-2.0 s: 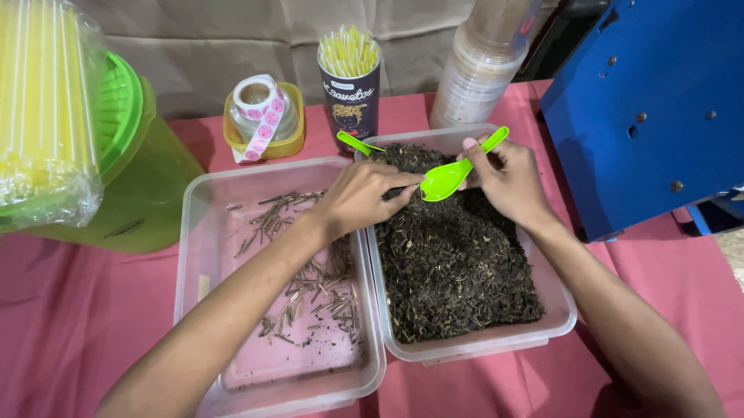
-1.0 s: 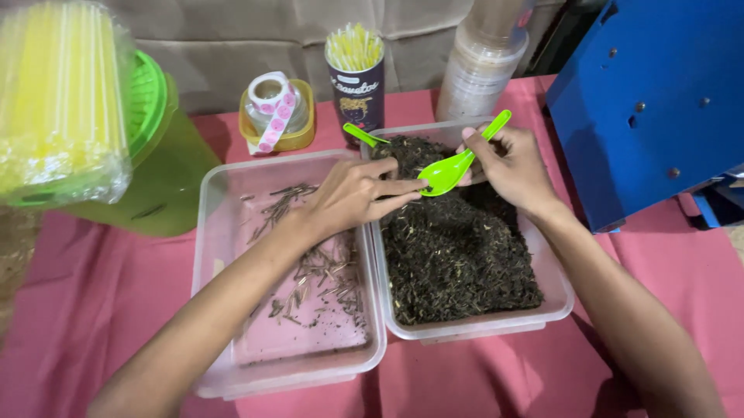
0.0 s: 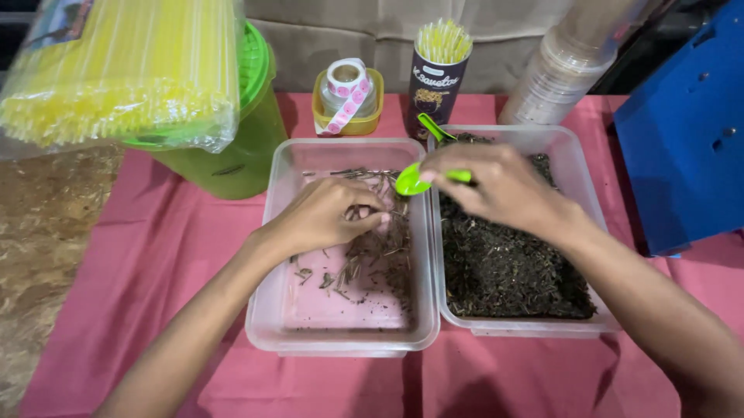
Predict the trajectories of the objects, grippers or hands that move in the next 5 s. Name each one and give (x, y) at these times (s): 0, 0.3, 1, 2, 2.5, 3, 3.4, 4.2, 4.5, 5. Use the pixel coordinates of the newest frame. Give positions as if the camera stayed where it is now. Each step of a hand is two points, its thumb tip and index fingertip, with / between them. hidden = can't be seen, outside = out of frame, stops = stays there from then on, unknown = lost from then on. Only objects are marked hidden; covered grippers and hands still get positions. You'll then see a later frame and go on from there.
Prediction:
green plastic spoon: (428, 178) (479, 154) (521, 163) (522, 139) (526, 131) (521, 150) (515, 155) (516, 148) (460, 180) (502, 171)
left hand: (384, 221)/(386, 217) (444, 197)/(418, 201) (458, 156)/(441, 162) (462, 173)/(465, 169) (462, 178)/(460, 174) (463, 167)/(458, 168) (463, 170)/(460, 171) (457, 169)/(454, 168) (400, 202)/(400, 205) (426, 168)/(437, 174)
right hand: (425, 178)/(421, 177) (476, 158)/(467, 153) (526, 171)/(508, 169) (529, 138)/(528, 131) (534, 125)/(541, 122) (519, 127)/(518, 143) (521, 136)/(519, 152) (517, 135)/(513, 148) (465, 170)/(454, 178) (519, 178)/(502, 164)

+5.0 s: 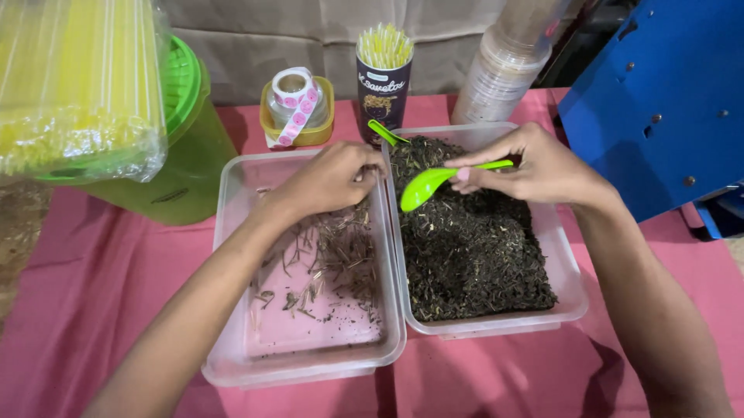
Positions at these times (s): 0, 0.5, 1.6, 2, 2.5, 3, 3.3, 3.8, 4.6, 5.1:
green plastic spoon: (448, 175) (446, 229) (489, 147) (456, 150) (482, 141) (462, 137) (485, 157) (485, 137) (447, 143) (425, 152)
left hand: (376, 177)/(389, 182) (404, 168)/(404, 183) (403, 172)/(398, 184) (403, 173)/(399, 184) (398, 168)/(395, 180) (399, 170)/(396, 180) (399, 167)/(396, 179) (400, 169)/(395, 180) (396, 168)/(389, 156) (394, 167)/(390, 147)
right hand: (464, 181)/(446, 169) (447, 237)/(421, 229) (489, 158)/(477, 138) (454, 155)/(440, 151) (485, 150)/(469, 138) (469, 148)/(455, 137) (491, 162)/(474, 163) (493, 144)/(473, 135) (457, 155)/(431, 138) (446, 167)/(421, 153)

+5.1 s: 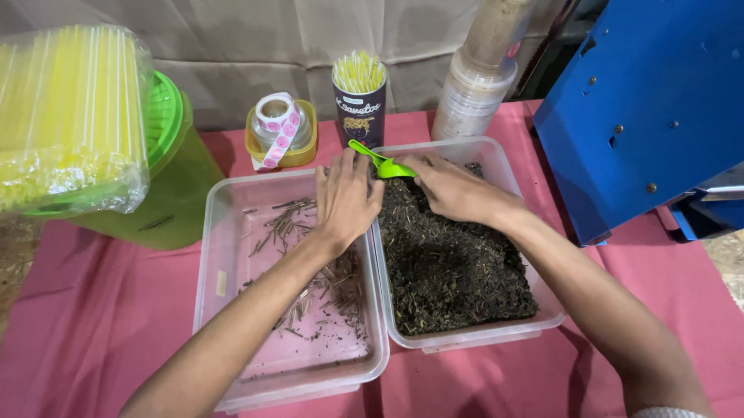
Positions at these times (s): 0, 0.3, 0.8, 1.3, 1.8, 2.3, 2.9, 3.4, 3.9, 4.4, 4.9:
green plastic spoon: (401, 171) (421, 172) (451, 145) (480, 129) (487, 144) (471, 148) (466, 155) (467, 154) (467, 157) (476, 157) (468, 155)
left hand: (374, 186)/(369, 167) (373, 185)/(375, 167) (379, 182)/(389, 176) (384, 186)/(394, 178) (383, 187)/(397, 176) (383, 187)/(393, 177) (384, 184)/(394, 180) (404, 187)/(403, 185) (409, 178)/(407, 176) (411, 176)/(410, 177) (406, 183)/(409, 178)
right hand: (421, 185)/(398, 172) (430, 180)/(409, 171) (464, 149)/(455, 135) (486, 114)/(486, 114) (487, 136)/(494, 139) (463, 151)/(469, 159) (463, 142)/(470, 152) (465, 139)/(469, 148) (469, 139)/(475, 153) (482, 134)/(478, 150) (469, 125)/(475, 145)

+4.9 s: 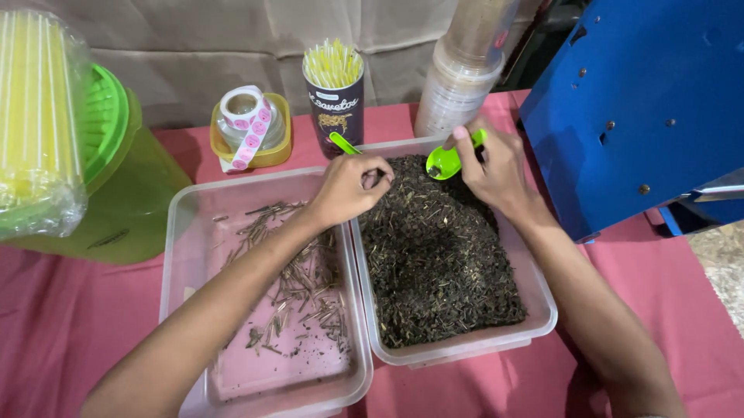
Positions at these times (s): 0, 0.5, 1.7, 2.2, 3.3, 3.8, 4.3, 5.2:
green plastic spoon: (453, 157) (438, 159) (430, 177) (437, 135) (452, 181) (434, 263) (418, 309) (460, 203)
right hand: (454, 124)/(461, 146) (423, 119)/(428, 135) (419, 149)/(417, 162) (436, 142)/(436, 135) (443, 180)/(431, 167) (440, 273)/(417, 252) (428, 300)/(436, 310) (465, 204)/(482, 217)

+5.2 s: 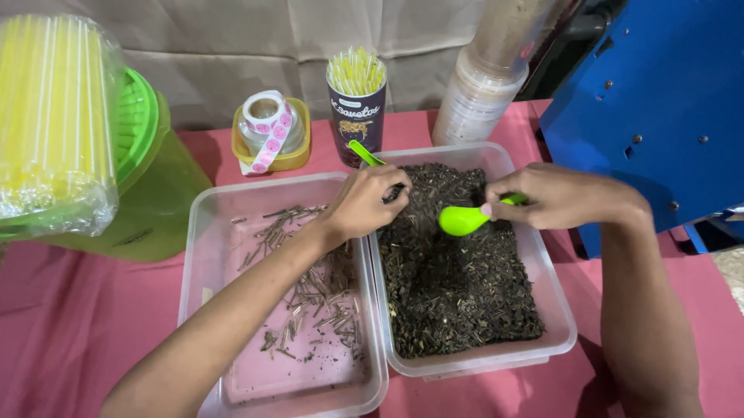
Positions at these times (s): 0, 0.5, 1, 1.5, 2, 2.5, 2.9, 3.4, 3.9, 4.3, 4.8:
green plastic spoon: (480, 214) (438, 290) (420, 242) (484, 187) (506, 155) (510, 153) (473, 174) (460, 165) (459, 170) (455, 176) (453, 181)
left hand: (403, 193)/(409, 191) (409, 193)/(406, 192) (407, 192)/(406, 190) (402, 192)/(411, 185) (406, 189)/(412, 185) (404, 192)/(414, 185) (411, 195)/(415, 190) (413, 183)/(425, 164) (416, 192)/(437, 177) (423, 203)/(430, 193) (432, 212)/(436, 196)
right hand: (486, 214)/(502, 228) (437, 291)/(450, 289) (429, 245)/(410, 241) (485, 189)/(503, 204) (513, 168)/(503, 145) (507, 139)/(507, 143) (470, 158)/(488, 178) (454, 146)/(457, 167) (450, 149)/(456, 172) (447, 151)/(455, 172) (443, 158)/(453, 177)

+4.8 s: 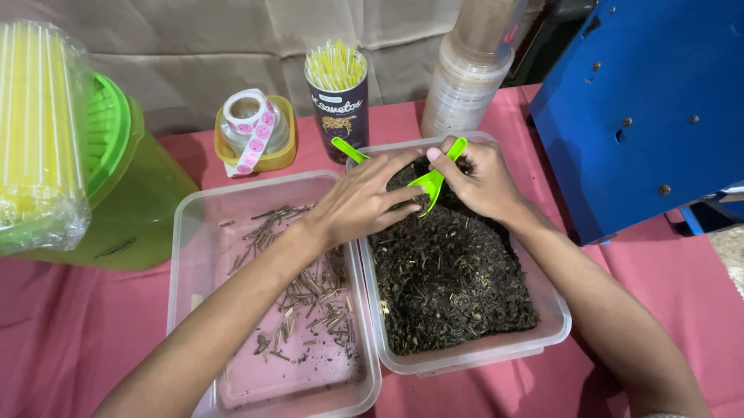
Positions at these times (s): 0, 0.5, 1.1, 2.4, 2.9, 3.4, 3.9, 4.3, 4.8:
green plastic spoon: (438, 175) (440, 171) (441, 170) (442, 165) (437, 175) (432, 175) (379, 196) (334, 223) (405, 192)
left hand: (419, 208)/(423, 191) (415, 211)/(418, 191) (406, 199)/(413, 193) (408, 203)/(425, 190) (410, 207)/(405, 203) (398, 202)/(402, 197) (341, 227)/(347, 221) (287, 269)/(293, 265) (365, 230)/(368, 221)
right hand: (427, 151)/(438, 171) (432, 143)/(443, 165) (436, 140)/(448, 161) (448, 140)/(453, 162) (438, 154)/(447, 172) (437, 156)/(444, 171) (366, 172)/(369, 186) (325, 210)/(337, 221) (394, 179)/(420, 184)

